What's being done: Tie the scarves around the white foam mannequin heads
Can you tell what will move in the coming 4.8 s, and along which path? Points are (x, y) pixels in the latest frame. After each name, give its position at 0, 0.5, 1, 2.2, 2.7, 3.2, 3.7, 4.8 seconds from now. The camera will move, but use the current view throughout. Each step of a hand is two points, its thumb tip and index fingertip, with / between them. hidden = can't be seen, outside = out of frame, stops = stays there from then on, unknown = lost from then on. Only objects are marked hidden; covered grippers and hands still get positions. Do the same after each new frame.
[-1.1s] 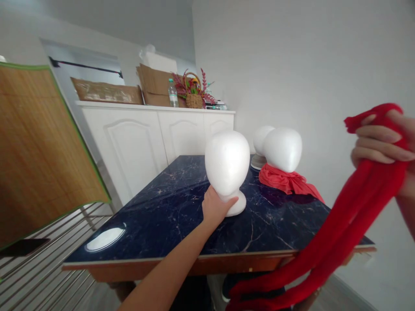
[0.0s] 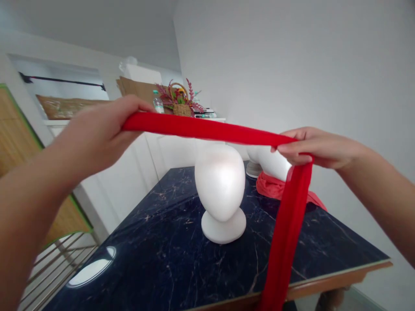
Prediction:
long bright red scarf: (272, 140) (269, 181) (260, 196) (256, 203) (261, 205) (259, 198) (252, 225) (216, 250)
left hand: (146, 129)/(158, 119) (177, 162)/(176, 165) (158, 195)/(162, 195) (174, 212)/(173, 212) (180, 217)/(180, 218) (166, 207)/(159, 226) (172, 247)/(183, 234) (202, 233)/(207, 225)
right hand: (275, 153)/(282, 158) (253, 165)/(254, 165) (277, 203)/(280, 204) (262, 208)/(264, 209) unknown

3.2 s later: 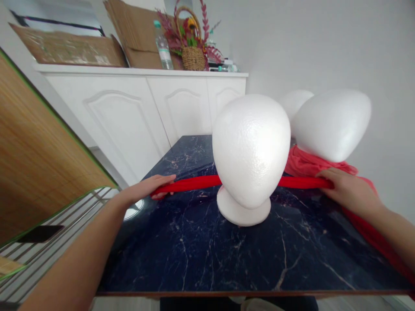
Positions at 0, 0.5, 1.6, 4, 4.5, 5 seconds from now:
long bright red scarf: (302, 182) (292, 219) (236, 237) (271, 208) (270, 209) (272, 212)
left hand: (176, 177)/(170, 197) (184, 225)/(196, 211) (220, 216)/(225, 206) unknown
right hand: (323, 185)/(318, 181) (290, 236)/(282, 231) (258, 241)/(251, 229) (274, 200)/(277, 198) (279, 208)/(279, 195) (267, 218)/(265, 186)

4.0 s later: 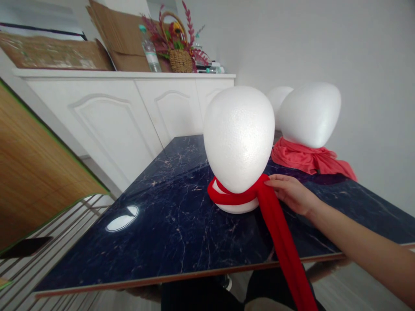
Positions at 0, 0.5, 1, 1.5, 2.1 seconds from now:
white foam mannequin head: (239, 145) (239, 145) (238, 147) (257, 136) outside
long bright red scarf: (261, 192) (260, 193) (261, 194) (289, 200) (414, 190)
right hand: (262, 184)/(266, 183) (267, 190)/(267, 179) (256, 199)/(254, 173) (277, 188)/(270, 159) outside/(384, 157)

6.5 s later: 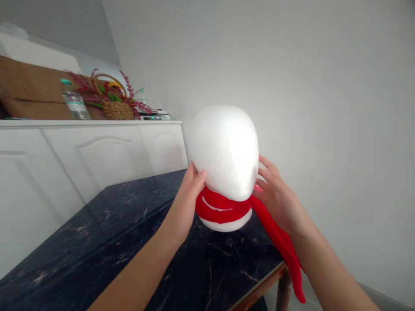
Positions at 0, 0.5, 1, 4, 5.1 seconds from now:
white foam mannequin head: (223, 160) (163, 182) (162, 189) (137, 157) (86, 182)
long bright red scarf: (240, 209) (186, 213) (185, 217) (188, 211) (175, 211)
left hand: (206, 168)/(206, 153) (142, 189)/(151, 180) (119, 213)/(116, 199) (142, 198)/(124, 177) unknown
right hand: (264, 169)/(256, 158) (178, 184)/(188, 174) (192, 191)/(194, 182) (173, 196)/(175, 195) (173, 213)/(175, 214)

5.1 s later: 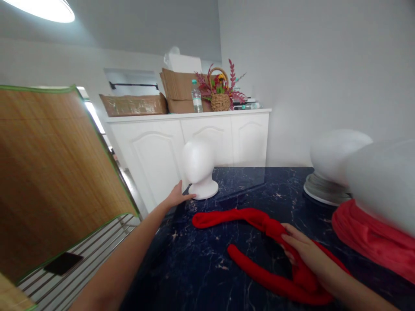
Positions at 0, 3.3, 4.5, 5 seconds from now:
long bright red scarf: (276, 230) (223, 297) stops
white foam mannequin head: (386, 190) (399, 182) (290, 199) (290, 199)
coral pink scarf: (376, 242) (409, 263) (322, 274) (318, 268)
right hand: (277, 234)/(274, 231) outside (303, 228)/(304, 232) (301, 228)/(306, 234)

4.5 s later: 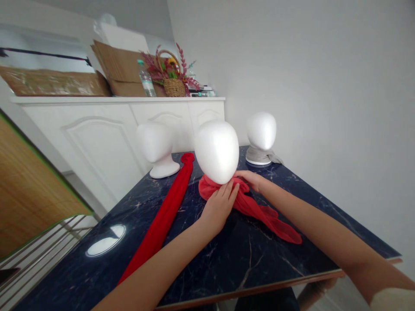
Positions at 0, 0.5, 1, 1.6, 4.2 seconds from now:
white foam mannequin head: (217, 155) (217, 155) (217, 155) (217, 155) (126, 168)
coral pink scarf: (241, 199) (241, 198) (236, 197) (197, 184) (229, 184)
left hand: (227, 201)/(238, 185) (226, 192)/(230, 183) (220, 200)/(224, 199) (182, 198)/(188, 203) (129, 200)/(125, 192)
right hand: (231, 176)/(232, 178) (231, 177)/(233, 179) (230, 169)/(230, 174) (234, 159)/(235, 158) (240, 172)/(240, 178)

